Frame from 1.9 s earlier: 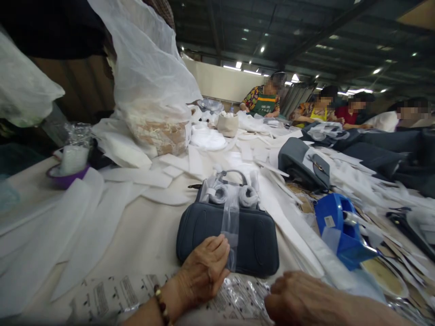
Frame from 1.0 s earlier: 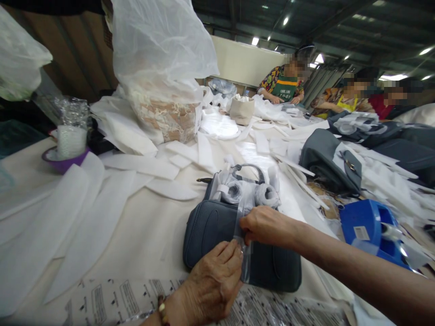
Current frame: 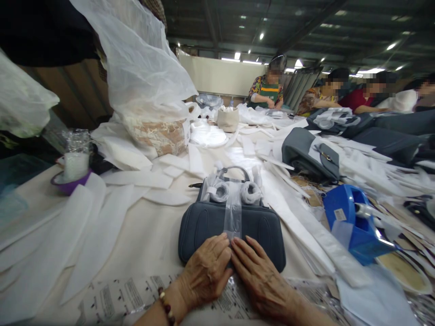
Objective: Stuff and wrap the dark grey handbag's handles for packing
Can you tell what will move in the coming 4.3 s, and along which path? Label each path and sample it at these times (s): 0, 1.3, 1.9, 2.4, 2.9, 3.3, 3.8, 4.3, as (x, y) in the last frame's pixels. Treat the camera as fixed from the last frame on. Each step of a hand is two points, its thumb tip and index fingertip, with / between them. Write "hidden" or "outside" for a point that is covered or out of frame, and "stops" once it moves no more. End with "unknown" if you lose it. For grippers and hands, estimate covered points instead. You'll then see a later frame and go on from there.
piece of clear tape: hidden (399, 234) (387, 274) (391, 280) (234, 240) (227, 237) (229, 238) (231, 239)
right hand: (248, 278)/(227, 255) (405, 230)/(397, 238) (392, 272)/(388, 279) (404, 293)/(410, 305) (252, 251)/(249, 255) (230, 229)/(231, 231) (227, 231)/(224, 215) (225, 233)/(226, 214)

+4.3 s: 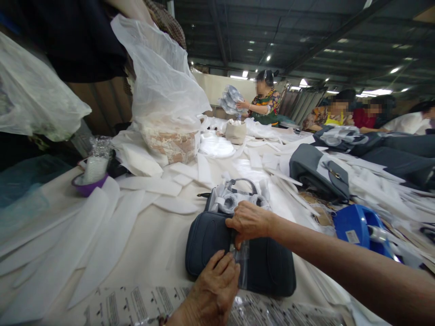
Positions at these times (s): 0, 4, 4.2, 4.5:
thin white tag string: hidden (342, 190) (344, 200) (305, 231)
right hand: (232, 247)/(234, 226) (349, 196)/(345, 192) (348, 212)/(333, 199) (319, 244)/(303, 220)

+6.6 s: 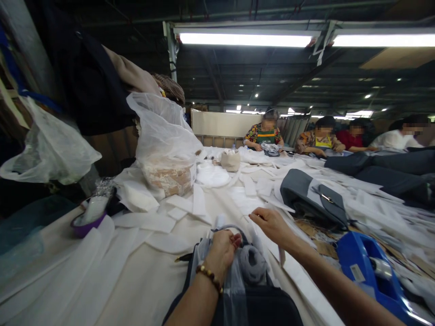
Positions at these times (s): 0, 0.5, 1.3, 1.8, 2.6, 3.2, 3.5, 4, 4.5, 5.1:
thin white tag string: (241, 235) (235, 228) (235, 229) (236, 232) (234, 234) (237, 244) (237, 247) (237, 252) (234, 247) (236, 251)
brown cardboard hang tag: hidden hidden hidden (262, 239) (247, 246) (248, 239) (247, 243) (243, 242) (238, 236) (240, 239)
left hand: (233, 223)/(236, 226) (237, 229)/(232, 224) (236, 232)/(236, 227) (238, 239)/(239, 230) (233, 231)/(232, 229) (234, 246)/(232, 248) (238, 251)/(233, 249) (238, 255)/(232, 252) (234, 252)/(233, 248) (235, 249)/(235, 243)
right hand: (250, 214)/(252, 224) (234, 223)/(239, 225) (234, 229)/(236, 227) (237, 231)/(238, 228) (236, 237)/(236, 228) (243, 238)/(243, 231) (242, 241)/(244, 241) (244, 247)/(245, 248) (236, 236)/(237, 240) (238, 251)/(235, 250)

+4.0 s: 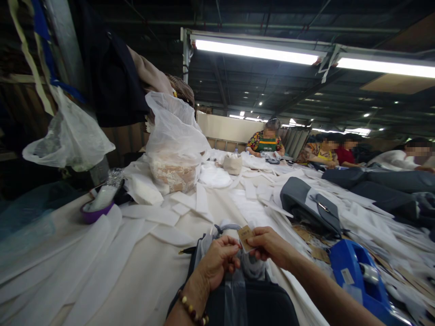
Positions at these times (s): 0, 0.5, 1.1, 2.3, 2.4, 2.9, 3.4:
thin white tag string: (241, 246) (238, 241) (240, 246) (245, 254) (245, 249) (249, 223) (249, 221)
brown cardboard hang tag: (247, 238) (242, 232) (244, 235) (252, 253) (251, 248) (262, 216) (259, 210)
left hand: (243, 247)/(237, 246) (240, 245)/(237, 242) (239, 244)/(239, 238) (248, 260)/(242, 253) (243, 251)/(241, 247) (246, 227)/(250, 228) (244, 227)/(247, 228)
right hand: (248, 242)/(248, 243) (240, 232)/(241, 236) (242, 245)/(238, 245) (246, 248)/(238, 236) (245, 241)/(240, 234) (252, 217)/(255, 231) (252, 211)/(250, 220)

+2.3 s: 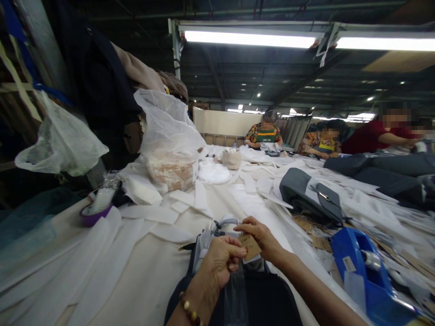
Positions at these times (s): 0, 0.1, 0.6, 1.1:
thin white tag string: (243, 249) (242, 244) (246, 217) (246, 215)
brown cardboard hang tag: (249, 247) (248, 242) (259, 210) (256, 204)
left hand: (245, 254)/(239, 248) (240, 246)/(238, 241) (243, 221)/(248, 222) (241, 222)/(245, 223)
right hand: (244, 243)/(236, 231) (243, 236)/(238, 229) (248, 211)/(252, 225) (249, 206)/(247, 214)

